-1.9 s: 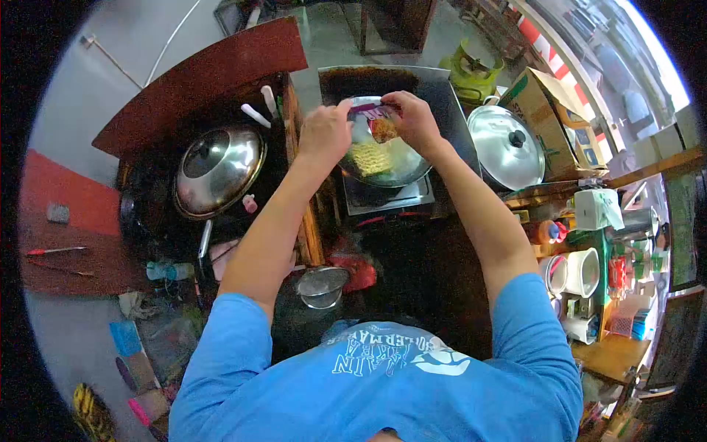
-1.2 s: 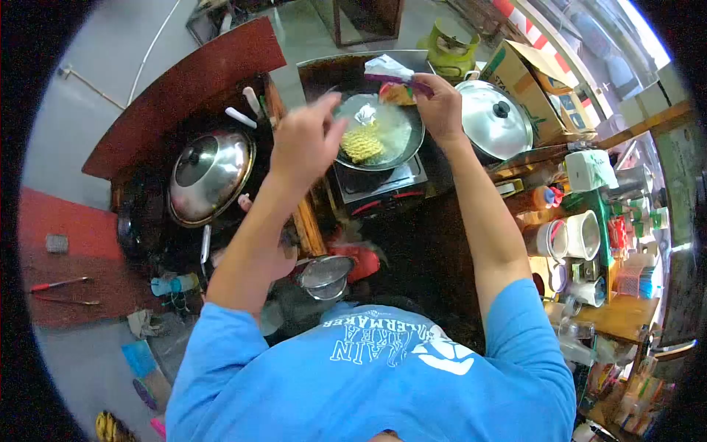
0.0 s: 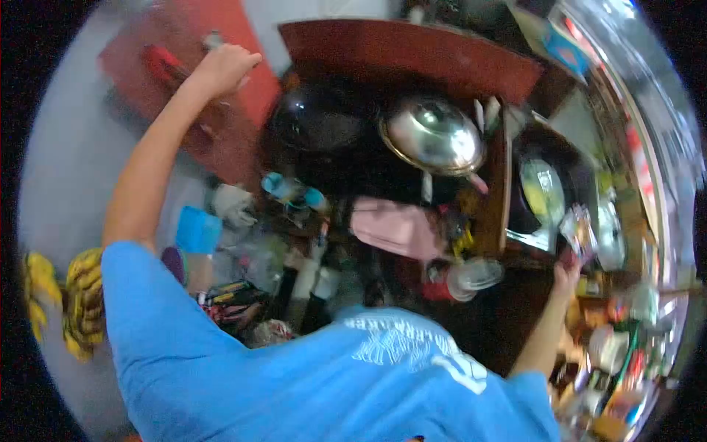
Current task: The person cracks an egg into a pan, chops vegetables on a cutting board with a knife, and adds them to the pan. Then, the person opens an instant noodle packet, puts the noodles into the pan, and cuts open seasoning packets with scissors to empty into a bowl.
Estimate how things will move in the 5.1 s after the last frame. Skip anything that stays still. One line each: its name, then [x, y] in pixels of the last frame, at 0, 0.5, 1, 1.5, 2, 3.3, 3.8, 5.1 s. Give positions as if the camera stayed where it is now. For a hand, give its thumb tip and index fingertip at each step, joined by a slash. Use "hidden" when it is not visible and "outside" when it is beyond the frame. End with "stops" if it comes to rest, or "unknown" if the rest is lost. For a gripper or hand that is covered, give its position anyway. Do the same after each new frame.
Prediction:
purple and white instant noodle packet: [579, 233] [568, 283] [554, 317] [547, 341] [549, 347] [538, 347] [523, 391] outside
metal tongs: [378, 219] [390, 217] [394, 220] [509, 309] [542, 170] [579, 177] [578, 185] [573, 192]
left hand: [247, 71]/[251, 65] [368, 216]/[371, 206] [364, 219]/[360, 217] [497, 303]/[482, 312] [533, 169]/[524, 164] [572, 167]/[570, 160] [570, 180]/[566, 171] [573, 191]/[565, 181]
right hand: [580, 254]/[577, 250] [569, 308]/[564, 299] [555, 340]/[553, 332] [548, 359]/[545, 354] [552, 365]/[548, 359] [541, 366]/[536, 358] [517, 407]/[516, 403] outside

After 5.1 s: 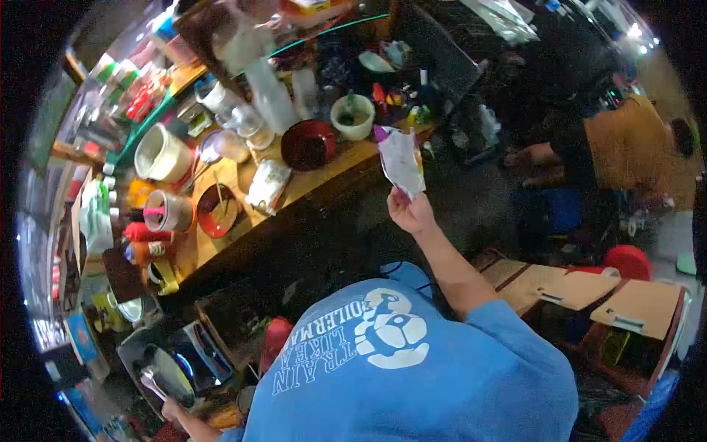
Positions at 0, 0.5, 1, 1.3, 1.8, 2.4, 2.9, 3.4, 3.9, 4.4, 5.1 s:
purple and white instant noodle packet: [400, 160] [484, 157] [507, 142] [489, 131] [494, 125] hidden hidden hidden hidden hidden hidden
metal tongs: [157, 390] hidden hidden hidden hidden [236, 257] [324, 185] [229, 262] [177, 435] hidden hidden
silver and green seasoning sachet: hidden hidden hidden hidden hidden [273, 196] [408, 139] [402, 154] [389, 189] [379, 175] [352, 186]
left hand: [158, 393]/[164, 404] [169, 326]/[169, 335] [240, 247]/[237, 259] [251, 257]/[249, 268] [247, 293]/[249, 298] [236, 301]/[241, 307] [289, 232]/[288, 220] [247, 293]/[244, 287] outside outside [207, 427]/[203, 425]
right hand: [410, 180]/[399, 176] [487, 172]/[484, 168] [515, 146]/[514, 146] [500, 134]/[501, 136] [501, 128]/[503, 127] [418, 162]/[419, 162] [426, 131]/[432, 140] [403, 148]/[413, 150] [381, 189]/[393, 184] [371, 186]/[381, 174] [342, 185]/[354, 183]

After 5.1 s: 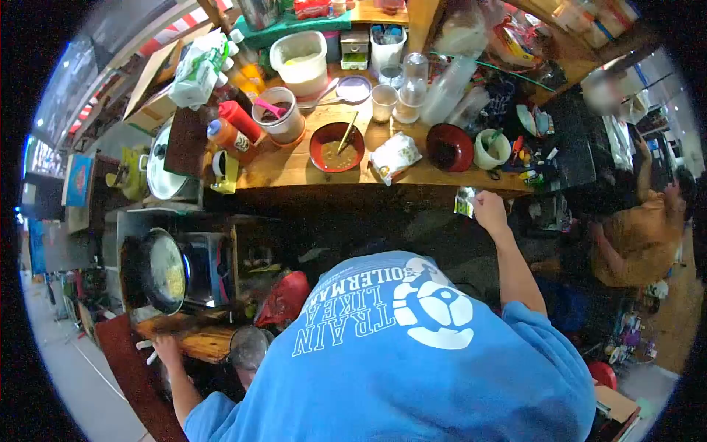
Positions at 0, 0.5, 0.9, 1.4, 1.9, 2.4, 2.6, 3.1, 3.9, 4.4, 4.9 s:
silver and green seasoning sachet: [466, 202] [476, 205] [538, 231] [551, 231] [537, 214] [512, 179] [501, 161] [514, 180] [540, 223] [568, 232] [579, 241]
black-handled scissors: [494, 172] [494, 172] [494, 172] [494, 172] [494, 172] [492, 181] [491, 184] [497, 192] [513, 213] [553, 219] [576, 229]
left hand: [172, 343]/[169, 338] [164, 339]/[160, 340] [332, 195]/[330, 170] [552, 208]/[555, 201] [536, 208]/[532, 202] [489, 197]/[489, 186] [493, 198]/[498, 188] [477, 222]/[486, 214] [501, 230]/[510, 212] [546, 221]/[558, 215] [573, 229]/[581, 226]
right hand: [471, 199]/[478, 203] [484, 203]/[485, 214] [541, 229]/[543, 237] [559, 233]/[559, 236] [541, 216]/[540, 218] [520, 178]/[512, 185] [510, 161]/[500, 166] [548, 217]/[549, 219] [539, 221]/[532, 216] [566, 230]/[561, 223] [578, 239]/[575, 232]

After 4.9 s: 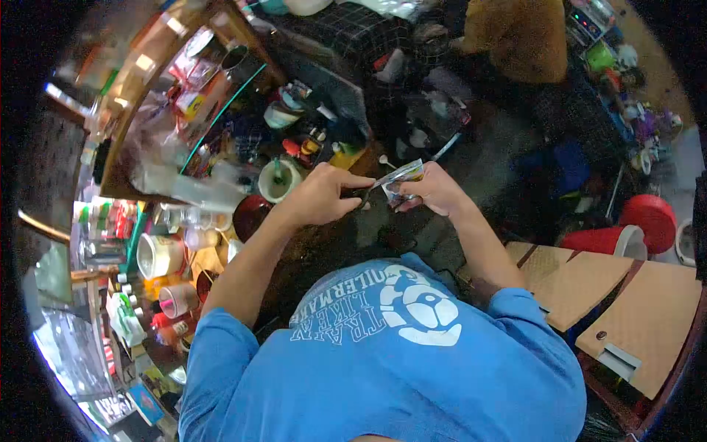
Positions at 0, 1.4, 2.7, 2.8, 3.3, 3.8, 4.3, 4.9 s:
silver and green seasoning sachet: [403, 186] [452, 156] [369, 189] [325, 207] [255, 219] [246, 220] [242, 229] [247, 226]
black-handled scissors: [374, 186] [445, 152] [299, 261] [270, 287] [233, 292] [227, 279] stops
left hand: [355, 203]/[373, 179] [440, 155]/[446, 150] [295, 284]/[293, 264] [275, 310]/[268, 293] [233, 300]/[222, 291] [227, 290]/[224, 291] [240, 231]/[238, 227] [246, 229]/[247, 226]
right hand: [394, 189]/[388, 182] [446, 159]/[441, 158] [361, 195]/[361, 189] [319, 212]/[318, 207] [255, 229]/[258, 216] [254, 218]/[253, 212] [245, 221]/[245, 220] [248, 216]/[246, 215]

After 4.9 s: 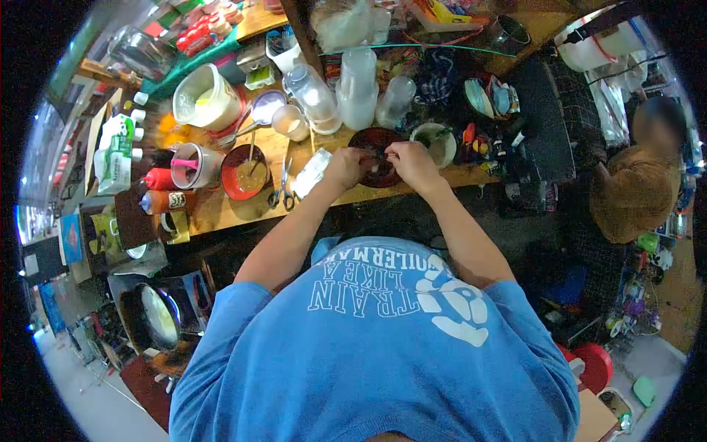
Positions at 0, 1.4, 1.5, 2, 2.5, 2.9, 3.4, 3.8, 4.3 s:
silver and green seasoning sachet: [378, 162] [374, 161] [376, 161] [376, 164] [466, 182] [510, 214] [514, 190] hidden hidden
left hand: [373, 163]/[372, 159] [363, 162]/[361, 165] [363, 163]/[361, 166] [349, 169]/[346, 163] [358, 215]/[352, 207] [405, 263]/[397, 261] [382, 257]/[374, 252] [350, 313]/[341, 307] [273, 358]/[268, 352]
right hand: [392, 156]/[388, 152] [389, 160]/[387, 154] [387, 159]/[385, 153] [392, 162]/[392, 161] [475, 191]/[469, 189] [514, 215]/[510, 212] [524, 201]/[519, 195] [469, 230]/[468, 231] [297, 196]/[299, 192]

